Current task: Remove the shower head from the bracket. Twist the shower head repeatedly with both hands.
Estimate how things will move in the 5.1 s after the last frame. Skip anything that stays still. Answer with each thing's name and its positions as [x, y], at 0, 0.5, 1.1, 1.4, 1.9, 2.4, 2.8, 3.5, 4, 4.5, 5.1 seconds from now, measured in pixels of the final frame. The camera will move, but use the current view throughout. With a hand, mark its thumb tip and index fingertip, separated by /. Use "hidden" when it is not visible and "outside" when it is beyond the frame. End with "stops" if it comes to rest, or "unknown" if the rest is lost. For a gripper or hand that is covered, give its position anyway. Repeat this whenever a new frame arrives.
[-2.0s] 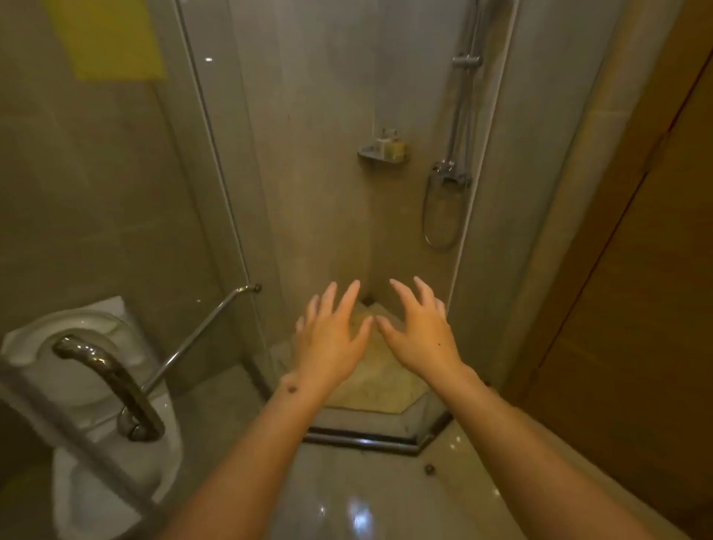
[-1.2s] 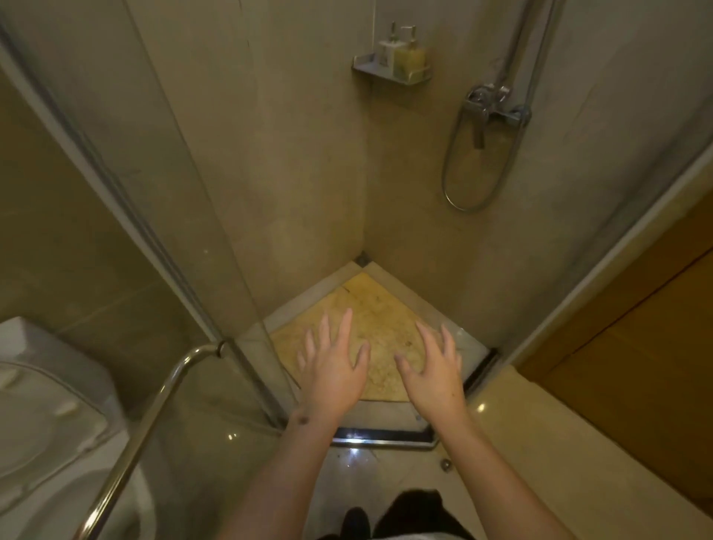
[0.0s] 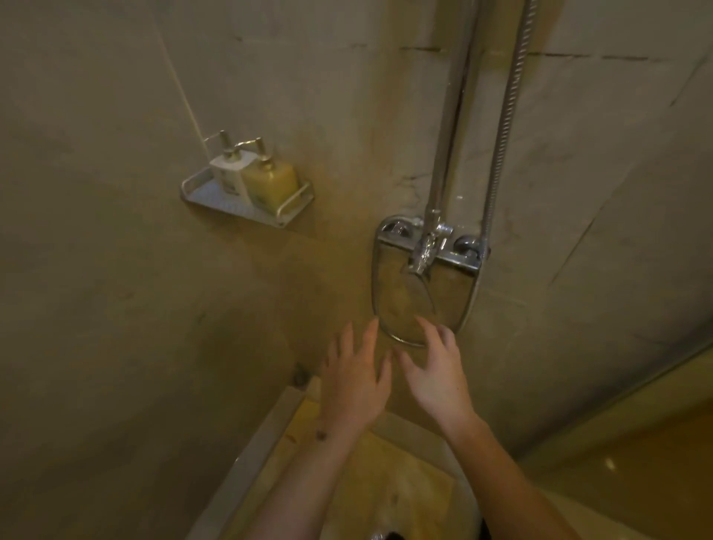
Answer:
chrome handheld shower head: hidden hidden outside outside outside outside outside [332, 257] [234, 353] [145, 439] [215, 496]
flexible metal shower hose: [468, 310] [468, 310] [468, 310] [468, 310] [468, 310] [534, 229] [483, 354] [402, 466] [366, 392] [351, 430] [385, 451]
left hand: [388, 355]/[371, 322] [433, 217]/[426, 164] outside [523, 1]/outside outside outside [483, 96]/[484, 78] [366, 263]/[362, 282] [296, 346]/[280, 382] [260, 413]/[229, 449] [298, 437]/[274, 489]
right hand: [398, 349]/[416, 316] [453, 239]/[467, 217] outside outside outside outside [487, 160]/[482, 166] [342, 372]/[377, 378] [265, 467]/[313, 474] outside outside

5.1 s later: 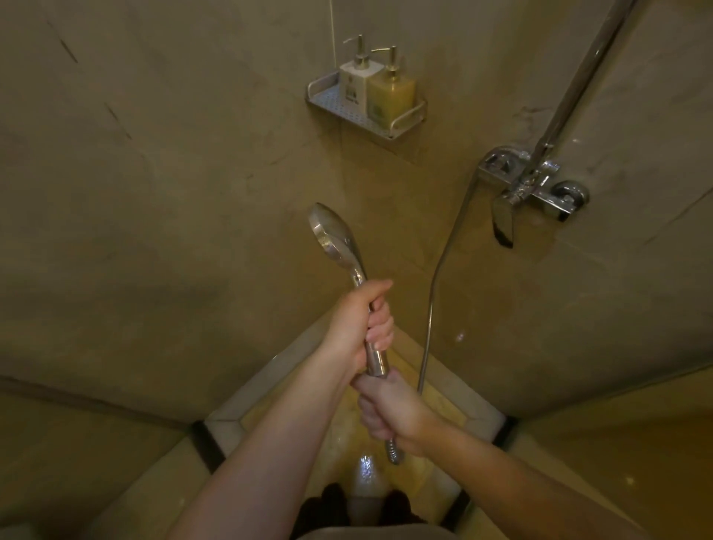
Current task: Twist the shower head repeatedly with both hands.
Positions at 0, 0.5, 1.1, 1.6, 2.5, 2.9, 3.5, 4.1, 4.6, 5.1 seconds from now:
chrome handheld shower head: [356, 274] [330, 275] [284, 254] [299, 282] [304, 272] [299, 275] [269, 248] [341, 231] [305, 268] [307, 268]
flexible metal shower hose: [426, 356] [415, 333] [414, 327] [418, 314] [404, 328] [426, 300] [403, 323] [433, 312] [411, 327] [412, 299]
left hand: [390, 286]/[371, 308] [355, 266]/[353, 285] [350, 247]/[339, 284] [344, 284]/[339, 297] [360, 254]/[349, 288] [348, 274]/[333, 285] [347, 236]/[337, 295] [380, 265]/[387, 264] [385, 258]/[366, 298] [353, 259]/[350, 278]
right hand: [352, 386]/[371, 386] [359, 363]/[357, 375] [302, 390]/[352, 387] [359, 362]/[354, 378] [325, 391]/[355, 390] [370, 350]/[372, 357] [306, 409]/[355, 400] [352, 359]/[367, 368] [312, 413]/[362, 409] [369, 351]/[365, 366]

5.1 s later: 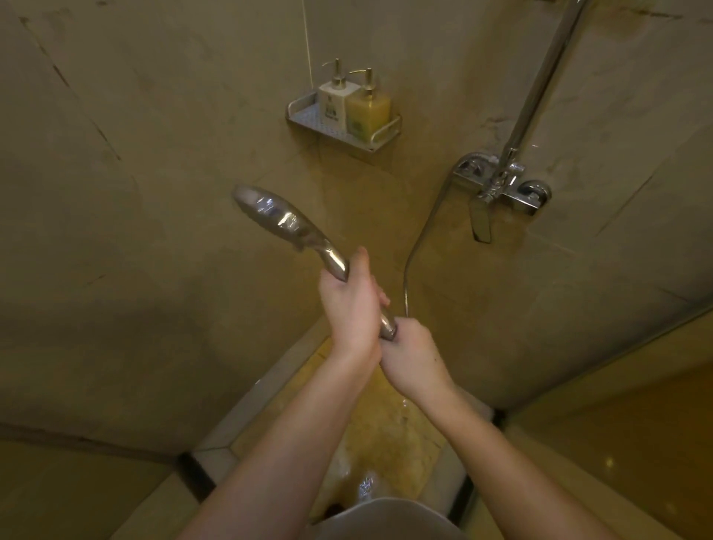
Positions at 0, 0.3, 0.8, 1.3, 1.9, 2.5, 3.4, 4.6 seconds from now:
chrome handheld shower head: [331, 258] [336, 240] [340, 236] [351, 243] [338, 230] [335, 233] [336, 259] [404, 209]
flexible metal shower hose: [407, 295] [447, 307] [401, 304] [431, 308] [402, 459] [427, 323] [394, 435] [430, 394]
left hand: [362, 254]/[361, 271] [389, 254]/[379, 252] [367, 220]/[370, 263] [396, 263]/[382, 262] [369, 227]/[402, 215] [363, 221]/[368, 263] [363, 234]/[358, 269] [437, 199]/[428, 236]
right hand: [380, 340]/[379, 354] [363, 365]/[394, 356] [363, 360]/[402, 361] [371, 348]/[399, 355] [351, 363]/[385, 372] [347, 342]/[384, 358] [358, 352]/[401, 358] [417, 324]/[447, 324]

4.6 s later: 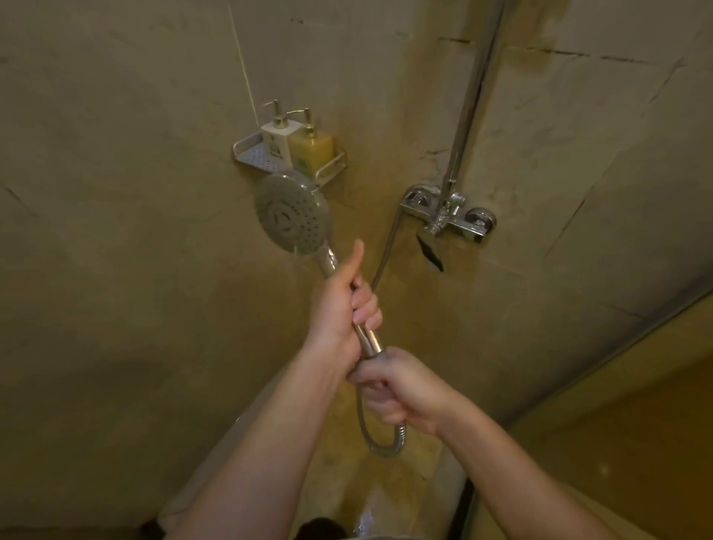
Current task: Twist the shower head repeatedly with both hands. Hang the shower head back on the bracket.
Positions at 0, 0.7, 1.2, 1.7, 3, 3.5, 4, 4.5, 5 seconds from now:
chrome handheld shower head: [326, 258] [408, 103] outside outside outside [425, 92] [356, 265] [317, 376] [386, 428]
flexible metal shower hose: [381, 451] [424, 357] [501, 238] [546, 168] [514, 175] [458, 291] stops
left hand: [361, 244]/[353, 285] [439, 111]/[414, 132] outside outside outside [453, 104]/[436, 116] [376, 280]/[362, 286] [336, 390]/[323, 398] [395, 452]/[383, 452]
right hand: [353, 380]/[382, 380] [440, 177]/[446, 192] outside outside outside [498, 79]/[542, 55] [388, 295]/[395, 273] [364, 396]/[366, 373] [423, 467]/[429, 443]

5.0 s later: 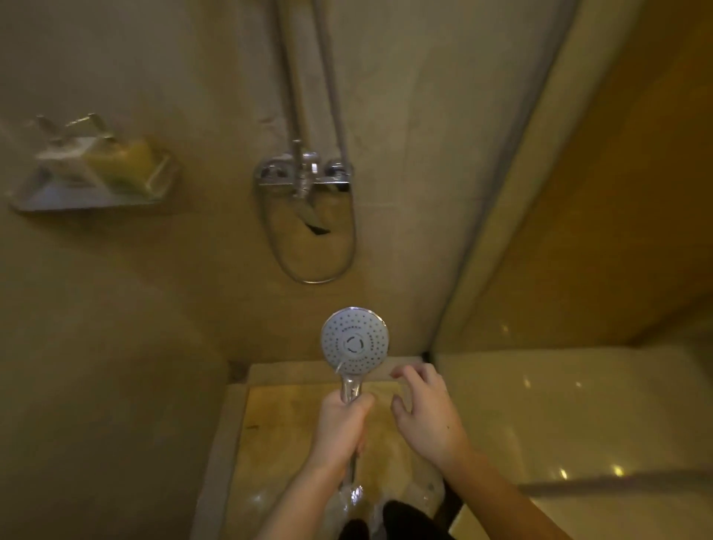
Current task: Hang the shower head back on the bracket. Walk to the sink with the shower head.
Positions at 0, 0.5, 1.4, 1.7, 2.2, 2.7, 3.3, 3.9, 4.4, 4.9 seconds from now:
chrome handheld shower head: [351, 386] [501, 419] outside outside outside outside outside outside outside outside
left hand: [369, 401]/[359, 408] [503, 445]/[500, 445] outside outside outside outside outside outside outside outside
right hand: [396, 397]/[391, 375] [521, 458]/[527, 430] outside outside outside outside outside outside outside outside

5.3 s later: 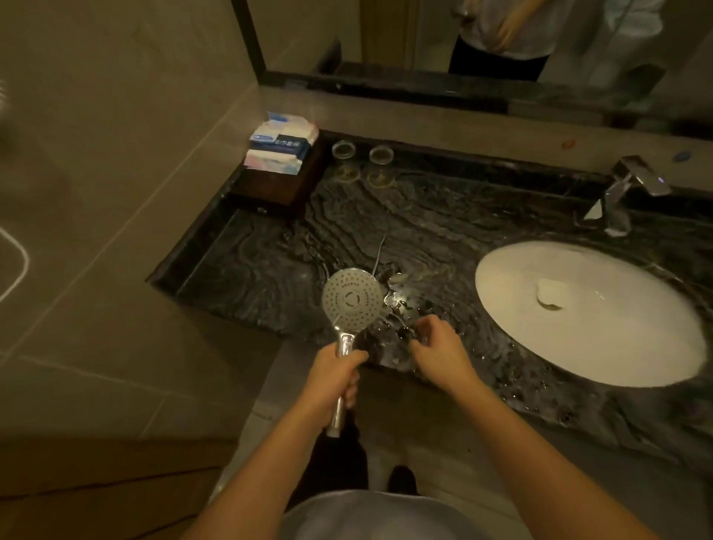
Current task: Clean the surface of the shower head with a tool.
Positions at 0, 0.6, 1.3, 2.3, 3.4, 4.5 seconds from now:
chrome handheld shower head: [345, 342] [317, 271] [357, 261] [370, 268] [365, 272] [357, 258]
small toothbrush: [380, 255] [379, 257] [417, 258] [411, 238] [404, 243] [390, 252]
left hand: [365, 355]/[356, 360] [327, 284]/[320, 283] [367, 275]/[360, 273] [385, 277]/[375, 284] [381, 283]/[371, 285] [349, 270]/[349, 268]
right hand: [411, 340]/[414, 323] [363, 257]/[382, 262] [414, 260]/[415, 258] [419, 253]/[406, 218] [417, 260]/[399, 224] [421, 268]/[391, 232]

